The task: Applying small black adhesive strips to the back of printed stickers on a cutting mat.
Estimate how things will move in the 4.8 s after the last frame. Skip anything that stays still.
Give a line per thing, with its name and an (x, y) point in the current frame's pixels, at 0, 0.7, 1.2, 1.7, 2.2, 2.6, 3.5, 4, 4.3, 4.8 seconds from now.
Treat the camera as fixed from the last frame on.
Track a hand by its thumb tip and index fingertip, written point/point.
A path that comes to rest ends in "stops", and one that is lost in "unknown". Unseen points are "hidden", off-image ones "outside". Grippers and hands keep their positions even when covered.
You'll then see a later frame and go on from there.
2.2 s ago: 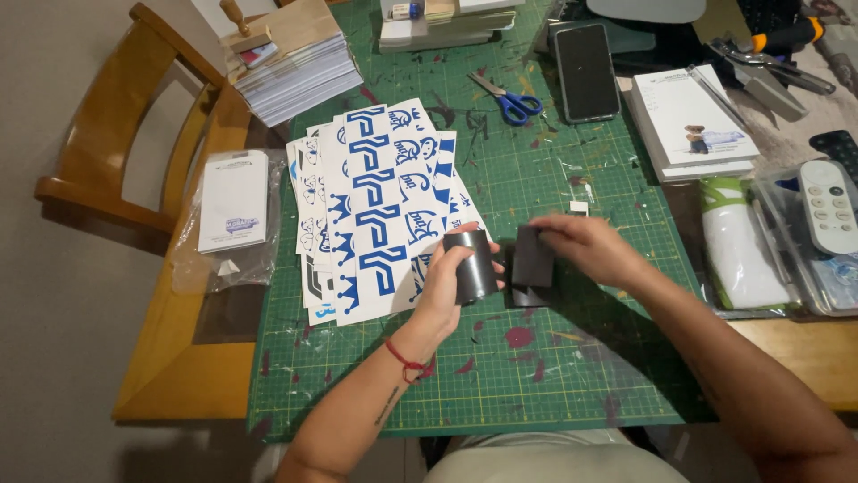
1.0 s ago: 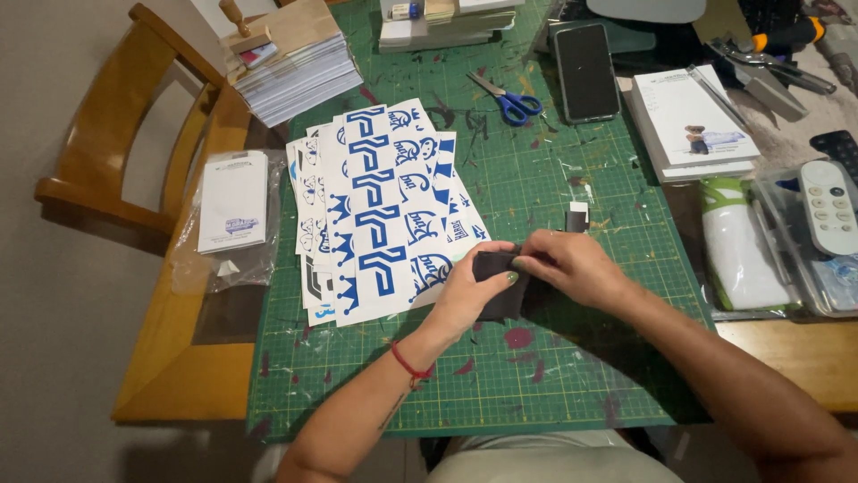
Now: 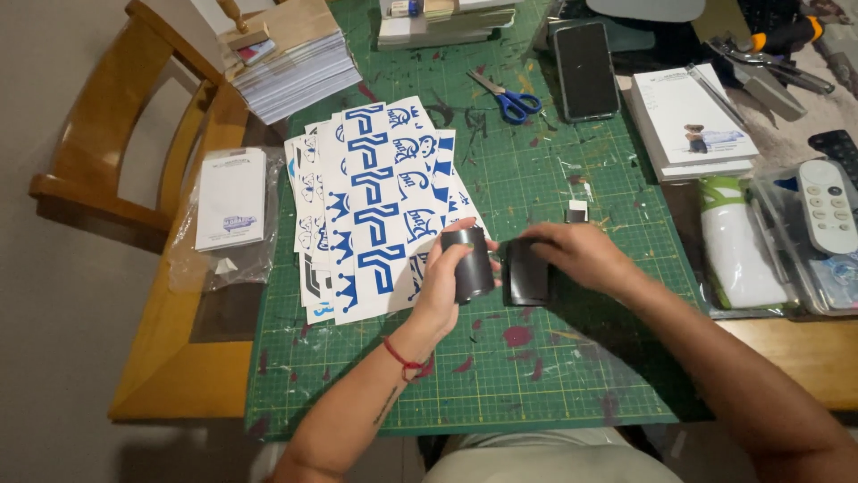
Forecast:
stack of black rectangular sheets: (468, 263) (475, 266) (479, 266) (494, 278) (488, 277) (472, 262) (475, 261) (477, 263) (486, 271) (499, 283)
black rectangular sheet: hidden hidden hidden hidden (516, 257) (529, 258) (528, 277) (528, 277) (528, 277) hidden
left hand: (472, 245)/(476, 223) (474, 252)/(480, 226) (485, 265)/(481, 226) (517, 281)/(511, 239) (509, 270)/(505, 243) (473, 250)/(476, 226) (480, 255)/(478, 221) (483, 260)/(482, 224) (495, 265)/(494, 232) (522, 284)/(517, 242)
right hand: (538, 249)/(525, 236) (526, 313)/(510, 250) (520, 316)/(508, 247) (516, 268)/(521, 255) (535, 241)/(529, 240) (545, 241)/(530, 226) (522, 317)/(510, 252) (521, 312)/(513, 248) (512, 290)/(511, 236) (515, 269)/(525, 274)

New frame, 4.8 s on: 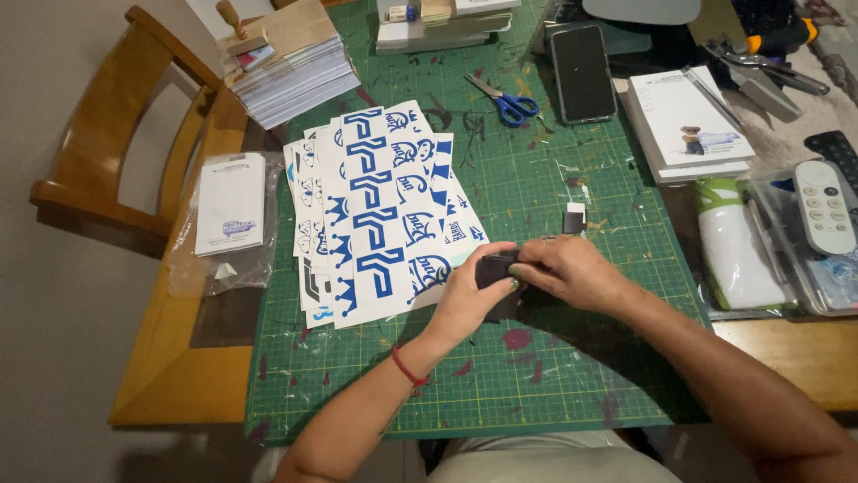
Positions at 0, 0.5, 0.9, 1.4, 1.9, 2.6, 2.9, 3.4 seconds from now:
stack of black rectangular sheets: (499, 284) (479, 272) (471, 266) (470, 259) (474, 261) (497, 279) (483, 272) (473, 261)
black rectangular sheet: hidden (524, 242) (529, 274) (526, 285) (526, 285) hidden hidden hidden
black rectangular sheet: hidden hidden hidden hidden hidden hidden (521, 250) (534, 275)
left hand: (521, 286)/(516, 243) (491, 255)/(496, 238) (476, 258)/(474, 228) (486, 256)/(481, 234) (481, 256)/(484, 238) (521, 283)/(515, 248) (503, 264)/(500, 248) (478, 252)/(482, 244)
right hand: (514, 270)/(524, 275) (544, 227)/(534, 218) (532, 248)/(527, 242) (514, 320)/(502, 245) (521, 317)/(507, 248) (515, 273)/(527, 268) (537, 238)/(534, 244) (538, 262)/(548, 258)

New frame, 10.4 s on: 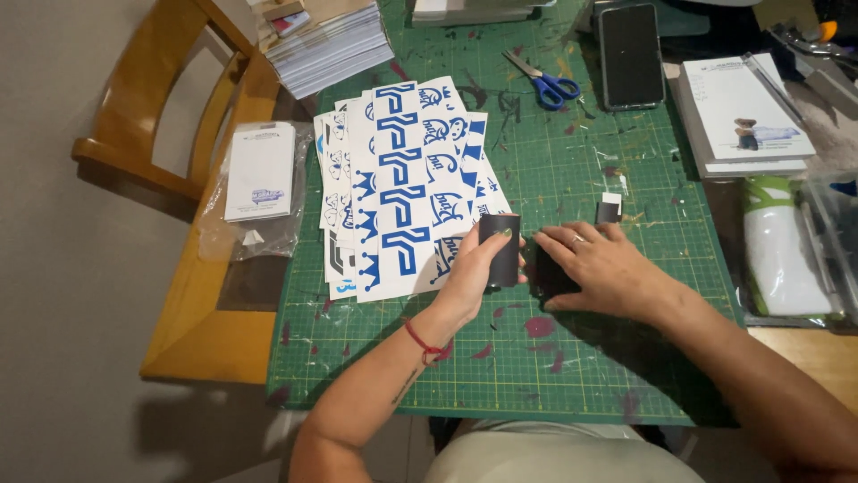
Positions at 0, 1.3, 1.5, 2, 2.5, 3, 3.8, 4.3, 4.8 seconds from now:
stack of black rectangular sheets: (500, 250) (498, 248) (494, 248) (501, 251) (504, 251) (518, 260) (494, 248) stops
black rectangular sheet: hidden (550, 254) (555, 265) (549, 273) (549, 273) hidden hidden hidden hidden
left hand: (508, 234)/(513, 228) (521, 240)/(517, 224) (507, 233)/(511, 219) (517, 238)/(518, 222) (514, 237)/(518, 224) (548, 267)/(544, 236) (505, 231)/(513, 220) stops
right hand: (548, 310)/(538, 239) (564, 250)/(569, 250) (565, 258)/(587, 261) (539, 312)/(532, 239) (540, 309)/(533, 236) (542, 259)/(549, 255) (567, 246)/(556, 236) (538, 309)/(529, 245) (544, 310)/(532, 232)

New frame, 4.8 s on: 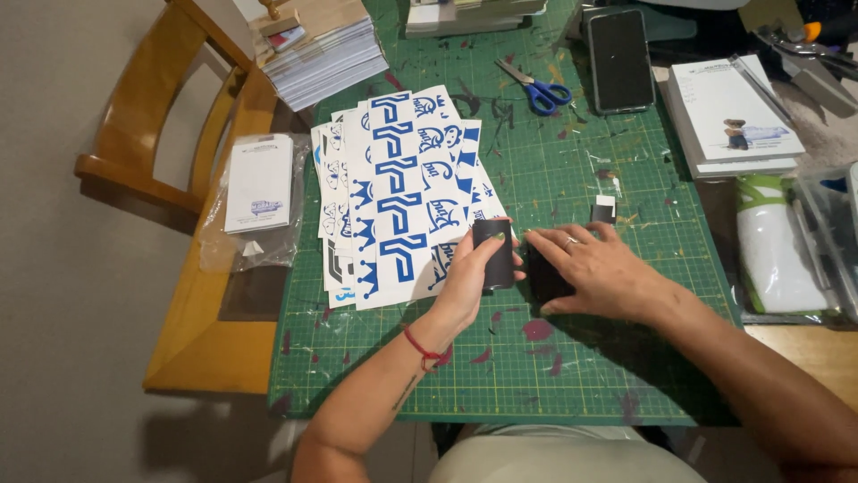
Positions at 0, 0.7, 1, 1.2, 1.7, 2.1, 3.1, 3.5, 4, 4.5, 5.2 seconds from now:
stack of black rectangular sheets: (493, 254) (517, 268) (508, 263) (501, 260) (496, 256) (495, 256) (500, 257) (517, 272) (495, 260) stops
black rectangular sheet: hidden hidden (540, 250) (550, 231) (557, 270) (549, 276) (549, 276) hidden hidden hidden hidden
black rectangular sheet: hidden hidden hidden hidden hidden hidden hidden hidden (557, 231) (558, 269) (552, 277)
left hand: (502, 236)/(509, 223) (544, 274)/(540, 248) (537, 262)/(530, 244) (521, 250)/(521, 234) (507, 239)/(515, 224) (507, 239)/(514, 223) (512, 243)/(518, 226) (543, 277)/(540, 249) (511, 237)/(515, 233) (503, 235)/(515, 225) (505, 242)/(513, 221)
right hand: (542, 313)/(528, 236) (535, 265)/(550, 257) (562, 239)/(558, 232) (577, 219)/(566, 206) (558, 254)/(562, 236) (540, 308)/(531, 245) (539, 304)/(535, 236) (539, 264)/(549, 254) (580, 224)/(567, 210) (559, 257)/(563, 235) (554, 310)/(535, 242)

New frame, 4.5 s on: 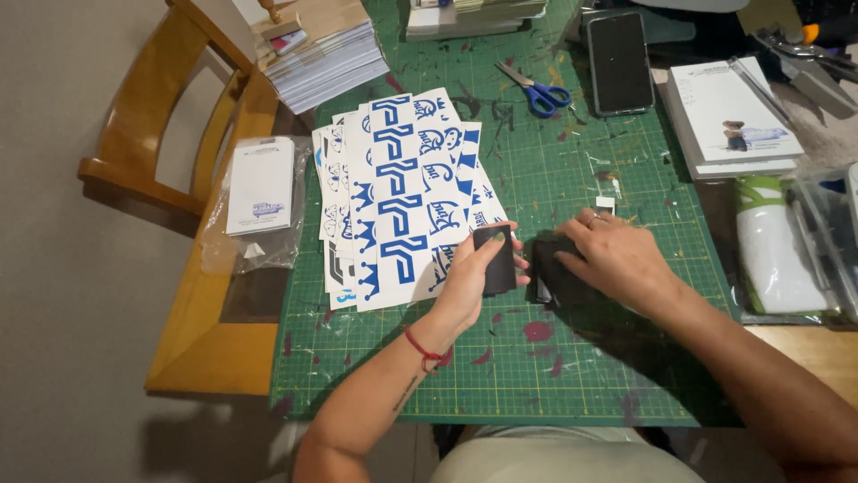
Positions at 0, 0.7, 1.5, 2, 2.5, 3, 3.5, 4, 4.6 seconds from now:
stack of black rectangular sheets: (495, 259) (497, 261) (500, 265) (506, 264) (520, 272) (490, 255) (505, 263) (513, 272) (495, 253)
black rectangular sheet: hidden hidden hidden hidden hidden (557, 261) (558, 278) hidden hidden
black rectangular sheet: hidden hidden hidden hidden hidden hidden hidden (534, 268) (558, 266)
left hand: (502, 237)/(515, 227) (505, 245)/(512, 223) (505, 244)/(506, 220) (521, 251)/(526, 229) (551, 274)/(542, 264) (495, 237)/(503, 222) (526, 254)/(516, 223) (540, 266)/(532, 237) (498, 243)/(504, 222)
right hand: (559, 259)/(563, 237) (554, 312)/(535, 244) (558, 308)/(538, 243) (552, 312)/(539, 242) (539, 273)/(556, 270) (579, 241)/(576, 247) (552, 245)/(568, 243) (554, 250)/(555, 257) (569, 240)/(556, 236)

